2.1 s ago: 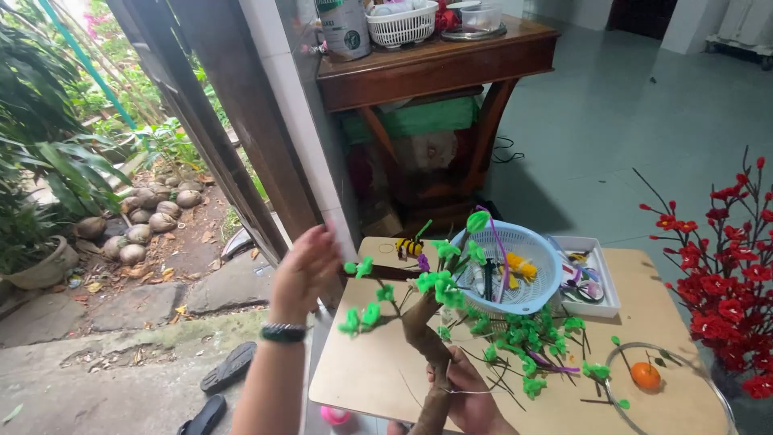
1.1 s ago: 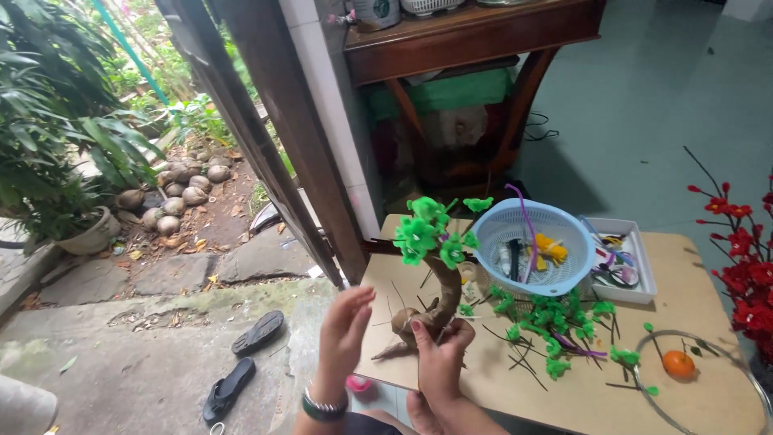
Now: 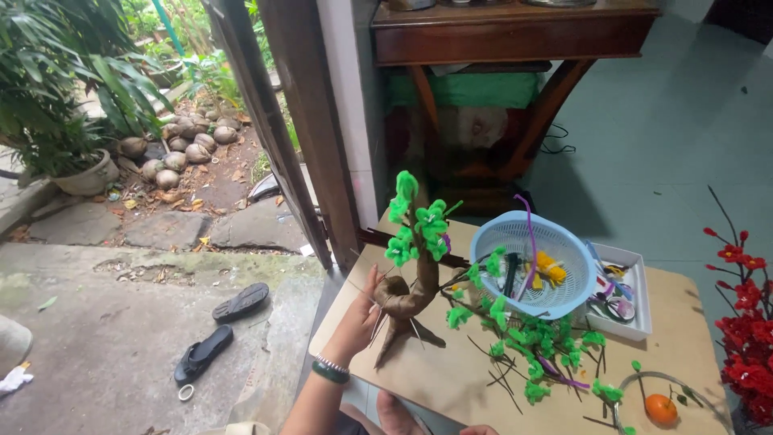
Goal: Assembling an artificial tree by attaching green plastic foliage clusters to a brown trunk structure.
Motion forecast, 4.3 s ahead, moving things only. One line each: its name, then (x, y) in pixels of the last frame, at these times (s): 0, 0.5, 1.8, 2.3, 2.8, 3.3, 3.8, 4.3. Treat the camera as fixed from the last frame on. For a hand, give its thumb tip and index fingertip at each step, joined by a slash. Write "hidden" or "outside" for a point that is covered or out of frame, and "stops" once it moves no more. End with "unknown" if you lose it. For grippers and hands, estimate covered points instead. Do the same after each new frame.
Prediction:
artificial tree with brown trunk: (426, 275) (424, 284) (464, 287) (464, 283) (471, 283) (463, 282) stops
strip of brown floral tape: hidden hidden (438, 381) (435, 386) (438, 403) (441, 398) (448, 397) (452, 393)
left hand: (380, 310)/(376, 267) (370, 342)/(364, 322) (424, 325)/(427, 290) (447, 323)/(437, 286) (436, 320)/(447, 296) (430, 314)/(444, 297) (434, 317)/(440, 298) (434, 322)/(429, 289)

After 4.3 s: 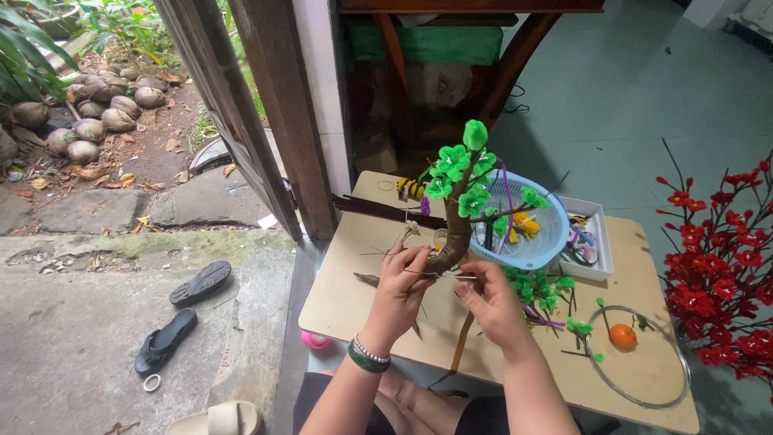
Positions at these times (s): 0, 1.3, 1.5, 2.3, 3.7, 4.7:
green flower sprig: hidden (527, 328) (527, 328) (521, 337) (477, 413) (447, 432)
strip of brown floral tape: (461, 343) hidden hidden outside stops
left hand: (435, 280)/(430, 248) (529, 408)/(534, 402) (516, 378)/(520, 372) (516, 349)/(513, 338) (477, 416)/(465, 416) outside
right hand: (458, 287)/(462, 266) (504, 429)/(506, 408) (509, 431)/(505, 420) (585, 428)/(578, 412) outside outside

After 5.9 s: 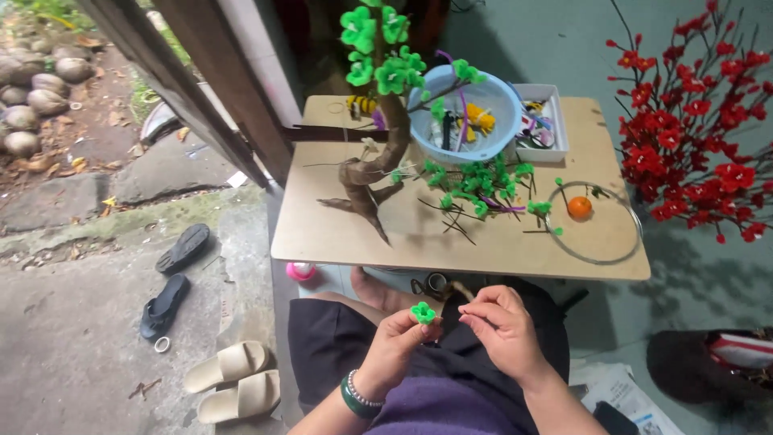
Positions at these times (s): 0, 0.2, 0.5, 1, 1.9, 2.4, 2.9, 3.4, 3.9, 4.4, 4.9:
green flower sprig: (423, 313) (418, 323) (449, 329) (480, 344) (462, 337) (447, 318) (439, 319) (437, 349) (450, 334) (449, 340) (450, 348)
strip of brown floral tape: (460, 290) (438, 323) (445, 351) (456, 374) (446, 353) (428, 354) (426, 351) (423, 356) (421, 361) hidden hidden
left hand: (433, 325)/(438, 321) (424, 328)/(431, 321) (443, 345)/(439, 350) (453, 364)/(460, 355) (445, 341)/(445, 352) (426, 322)/(425, 330) (421, 329)/(420, 338) (425, 347)/(424, 356) (432, 332)/(432, 338) (433, 336)/(431, 344) (437, 361)/(437, 335)
right hand: (465, 318)/(460, 311) (454, 327)/(445, 324) (449, 355)/(457, 333) (466, 345)/(471, 340) (459, 352)/(462, 358) (442, 354)/(442, 356) (443, 349)/(449, 356) (441, 345)/(448, 346) (445, 359)/(444, 353) (444, 360)/(447, 330) (455, 338)/(453, 336)

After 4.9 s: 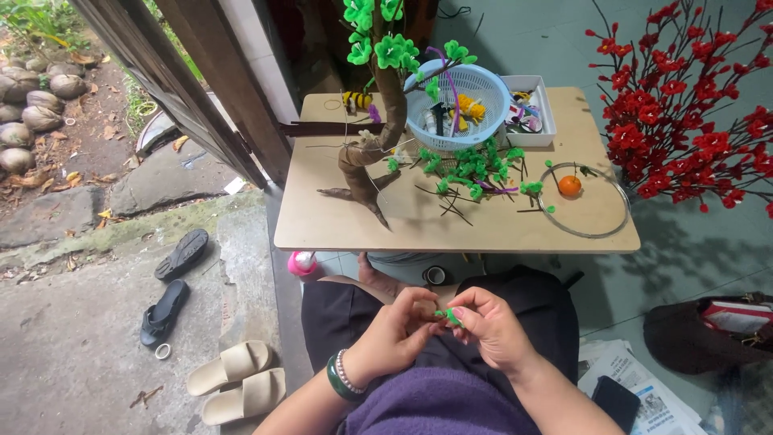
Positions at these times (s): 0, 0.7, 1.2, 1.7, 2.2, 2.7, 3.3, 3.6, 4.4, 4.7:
green flower sprig: (449, 317) (442, 322) (441, 318) (436, 306) (436, 316) (434, 317) (441, 325) (439, 330) (438, 321) (440, 336)
left hand: (437, 327)/(436, 302) (427, 324)/(431, 317) (428, 330)/(431, 325) (426, 331)/(427, 329) (427, 329)/(430, 319) (439, 331)/(431, 326) stops
right hand: (453, 309)/(452, 308) (441, 315)/(443, 325) (437, 326)/(434, 320) (433, 337)/(425, 316) (443, 319)/(440, 313) (444, 321)/(443, 312) (430, 338)/(435, 316) (437, 317)/(441, 335) (433, 324)/(431, 328) (429, 314)/(436, 342)

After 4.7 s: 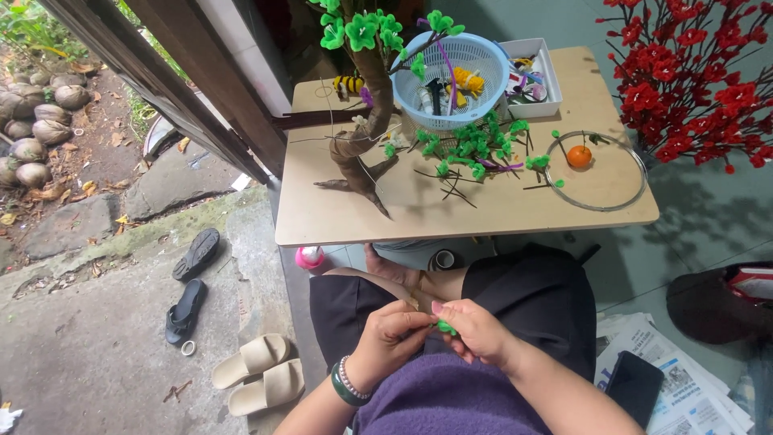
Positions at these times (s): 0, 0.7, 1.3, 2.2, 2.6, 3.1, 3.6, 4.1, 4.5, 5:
green flower sprig: (446, 326) (444, 319) (439, 314) (437, 310) (432, 308) (438, 297) (434, 179) (426, 157) (439, 142) (428, 138)
strip of brown floral tape: (419, 290) (423, 284) (418, 283) (417, 286) (418, 286) (422, 280) (422, 240) (422, 194) (417, 193) (409, 189)
left hand: (430, 326)/(434, 319) (430, 326)/(430, 322) (425, 324)/(424, 318) (423, 322)/(425, 317) (417, 315)/(419, 307) (423, 305)/(426, 298) (416, 189)/(420, 183) (399, 160)/(406, 148) (382, 162)/(381, 123) (392, 147)/(398, 130)
right hand: (434, 304)/(442, 331) (434, 303)/(445, 317) (431, 327)/(430, 309) (430, 320)/(436, 309) (433, 305)/(436, 313) (437, 297)/(447, 303) (421, 203)/(419, 188) (416, 169)/(414, 158) (424, 150)/(421, 145) (418, 150)/(414, 145)

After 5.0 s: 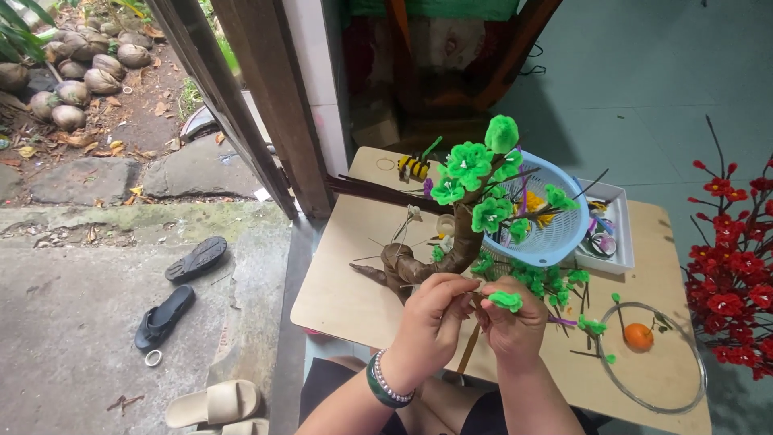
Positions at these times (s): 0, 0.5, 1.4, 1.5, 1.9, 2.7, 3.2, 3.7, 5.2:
artificial tree with brown trunk: (465, 242) (465, 242) (465, 242) (465, 242) (465, 242) (465, 242) (465, 242) (465, 242) (341, 261)
green flower sprig: (505, 301) (502, 297) (495, 297) (492, 302) (480, 308) (484, 283) (494, 290) (489, 296) (496, 360)
strip of brown floral tape: (467, 350) (471, 350) (477, 355) (478, 354) (475, 353) (473, 352) (477, 353) (477, 347) (475, 406)
left hand: (463, 298)/(476, 284) (465, 295)/(476, 293) (463, 293)/(473, 296) (462, 294)/(472, 296) (452, 294)/(460, 291) (458, 295)/(465, 286) (472, 290)/(480, 282) (460, 286)/(467, 288) (424, 293)/(426, 292)
right hand: (487, 304)/(483, 293) (491, 308)/(494, 286) (479, 301)/(479, 282) (480, 302)/(477, 284) (466, 301)/(463, 291) (473, 290)/(471, 287) (478, 297)/(482, 287) (482, 288)/(484, 283) (521, 309)/(523, 303)

